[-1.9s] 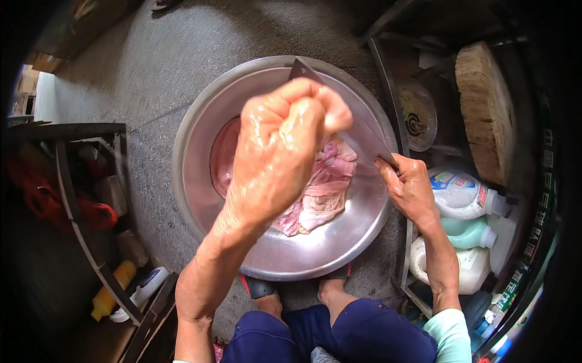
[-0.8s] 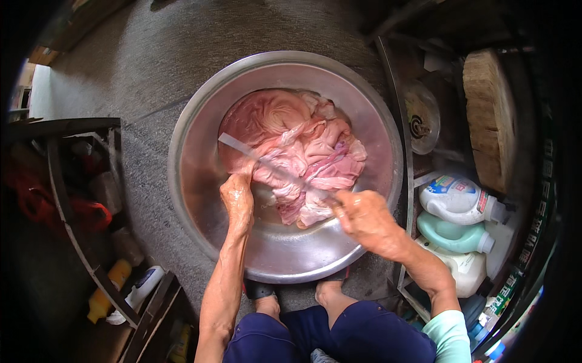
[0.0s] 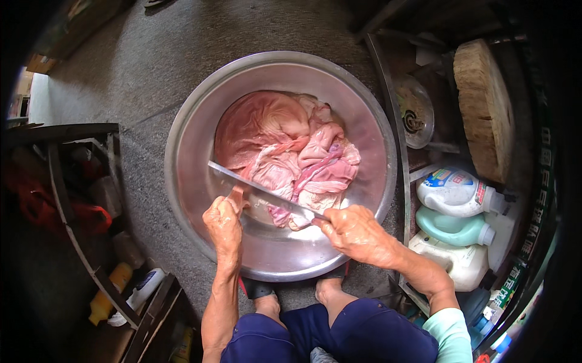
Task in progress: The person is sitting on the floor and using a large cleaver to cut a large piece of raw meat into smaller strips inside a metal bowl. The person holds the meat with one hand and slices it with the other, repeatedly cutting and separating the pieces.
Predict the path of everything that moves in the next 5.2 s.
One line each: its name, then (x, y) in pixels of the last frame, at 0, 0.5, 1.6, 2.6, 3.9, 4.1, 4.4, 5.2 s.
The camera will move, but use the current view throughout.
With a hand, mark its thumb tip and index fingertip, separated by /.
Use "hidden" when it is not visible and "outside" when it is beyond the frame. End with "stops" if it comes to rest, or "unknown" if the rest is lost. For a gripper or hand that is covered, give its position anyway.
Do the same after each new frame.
steel cleaver: (271, 197) (332, 132) (328, 147) (286, 168) (311, 143) (282, 184) (274, 188) (278, 190)
large piece of raw pink meat: (286, 156) (299, 165) (283, 163) stops
left hand: (224, 202)/(232, 213) (270, 196)/(280, 182) (255, 169)/(270, 177) (276, 200)/(275, 197) (253, 181)/(259, 182) (249, 185)/(256, 190) (245, 186)/(251, 186) (237, 197)/(242, 203)
right hand: (322, 225)/(329, 225) (368, 176)/(374, 181) (366, 185)/(372, 192) (339, 194)/(338, 186) (360, 186)/(360, 184) (344, 202)/(342, 193) (329, 195)/(332, 189) (327, 204)/(334, 200)

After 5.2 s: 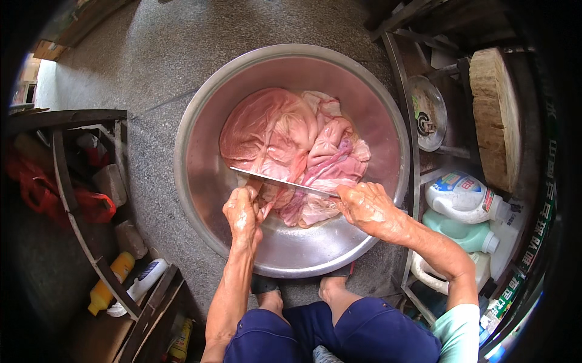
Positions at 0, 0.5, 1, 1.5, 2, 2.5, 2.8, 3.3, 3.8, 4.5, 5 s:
steel cleaver: (289, 184) (295, 166) (272, 193) (290, 196) (327, 202) (300, 231) (319, 191) (280, 241) (281, 236) (295, 213) (310, 194)
large piece of raw pink meat: (293, 154) (294, 145) (304, 143) (309, 129) (297, 147) (297, 148) (296, 148) (294, 149) (298, 147) (299, 142) (299, 147)
left hand: (245, 189)/(251, 196) (242, 200)/(252, 205) (279, 186)/(279, 186) (300, 210)/(296, 196) (255, 201)/(259, 200) (255, 221)/(258, 211) (265, 211)/(277, 214) (255, 222)/(252, 221) (248, 223)/(254, 228) (236, 224)/(248, 248) (223, 236)/(232, 257)
right hand: (338, 202)/(345, 198) (340, 192)/(347, 191) (319, 236)/(322, 209) (288, 177)/(293, 157) (321, 182)/(305, 178) (291, 213)/(255, 203) (337, 186)/(296, 175) (273, 225)/(249, 209) (279, 217)/(253, 210) (294, 196)/(272, 187) (311, 176)/(289, 168)

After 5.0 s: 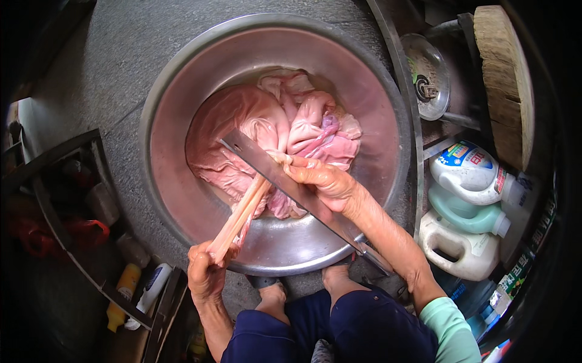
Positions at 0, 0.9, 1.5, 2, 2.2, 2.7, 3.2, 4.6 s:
steel cleaver: (293, 189) (265, 271) (302, 189) (288, 206) (285, 206) (287, 223) (299, 205) (264, 245)
large piece of raw pink meat: (273, 136) (267, 148) (265, 147) (265, 142) (266, 141) (265, 143) (264, 140) (263, 156)
left hand: (206, 247)/(220, 265) (227, 259)/(228, 235) (211, 229)/(220, 218) (217, 205)/(222, 179) (236, 211)/(241, 188) (257, 209)/(259, 190) (252, 226)/(256, 226) (218, 279)/(226, 278)
right hand: (290, 169)/(267, 160) (256, 253)/(234, 228) (292, 172)/(272, 166) (295, 210)/(252, 190) (288, 206)/(258, 187) (287, 211)/(259, 195) (298, 205)/(264, 196) (259, 232)/(237, 227)

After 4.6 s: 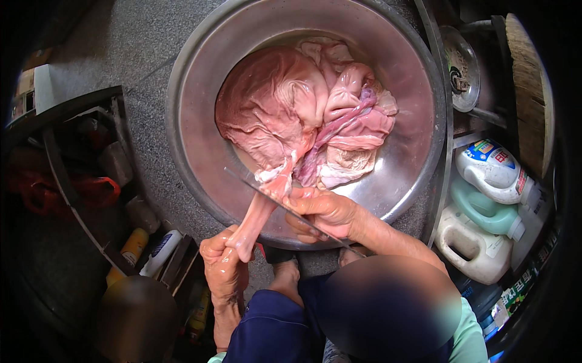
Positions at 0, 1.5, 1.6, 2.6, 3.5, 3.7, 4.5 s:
steel cleaver: (291, 211) (401, 174) (401, 174) (325, 194) (421, 152) (427, 158) (376, 169)
large piece of raw pink meat: (302, 116) (312, 107) (313, 108) (318, 113) (308, 111) (306, 108) (305, 117)
left hand: (237, 245)/(245, 245) (313, 149)/(317, 134) (305, 143)/(309, 128) (290, 200)/(294, 209) (349, 147)/(354, 131) (337, 148)/(338, 141) (212, 160)/(214, 169)
right hand: (289, 195)/(263, 191) (403, 171)/(374, 147) (403, 170)/(375, 146) (325, 173)/(307, 165) (420, 148)/(400, 156) (425, 147)/(398, 146) (378, 164)/(343, 154)

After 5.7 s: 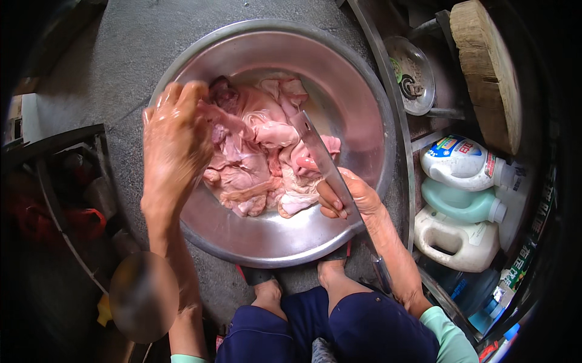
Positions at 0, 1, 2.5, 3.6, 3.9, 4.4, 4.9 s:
steel cleaver: (331, 172) (362, 161) (262, 209) (278, 192) (256, 254) (260, 240) (266, 229)
large piece of raw pink meat: (266, 147) (259, 142) (247, 144) (250, 136) (253, 142) stops
left hand: (198, 118)/(202, 100) (300, 102)/(293, 108) (224, 254)/(235, 256) (227, 248)/(217, 225) (237, 228)/(232, 212) (227, 237)/(231, 234) (216, 259)/(215, 265)
right hand: (335, 173)/(307, 171) (367, 152)/(332, 143) (255, 196)/(247, 211) (281, 179)/(265, 180) (250, 228)/(232, 221) (256, 217)/(245, 225) (258, 209)/(244, 212)

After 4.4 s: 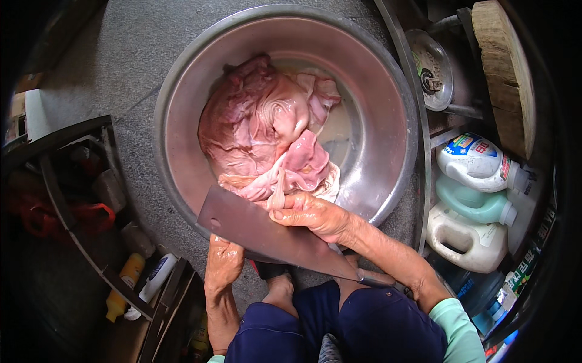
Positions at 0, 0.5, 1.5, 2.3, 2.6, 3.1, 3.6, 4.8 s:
steel cleaver: (277, 238) (284, 226) (325, 174) (321, 145) (290, 148) (289, 148) (308, 129) (280, 174)
large piece of raw pink meat: (268, 134) (272, 132) (268, 135) (269, 141) (249, 155) (242, 156) (269, 140) (267, 119)
left hand: (241, 233)/(245, 229) (230, 256)/(228, 262) (195, 255)/(205, 260) (292, 169)/(300, 164) (270, 165)/(270, 164) (285, 152)/(294, 146) (310, 165)/(294, 155) (224, 211)/(237, 190)
right hand: (273, 214)/(261, 222) (275, 205)/(260, 207) (322, 165)/(296, 156) (323, 123)/(310, 114) (295, 119)/(304, 104) (306, 143)/(329, 90) (354, 178)/(354, 153) (322, 189)/(337, 180)

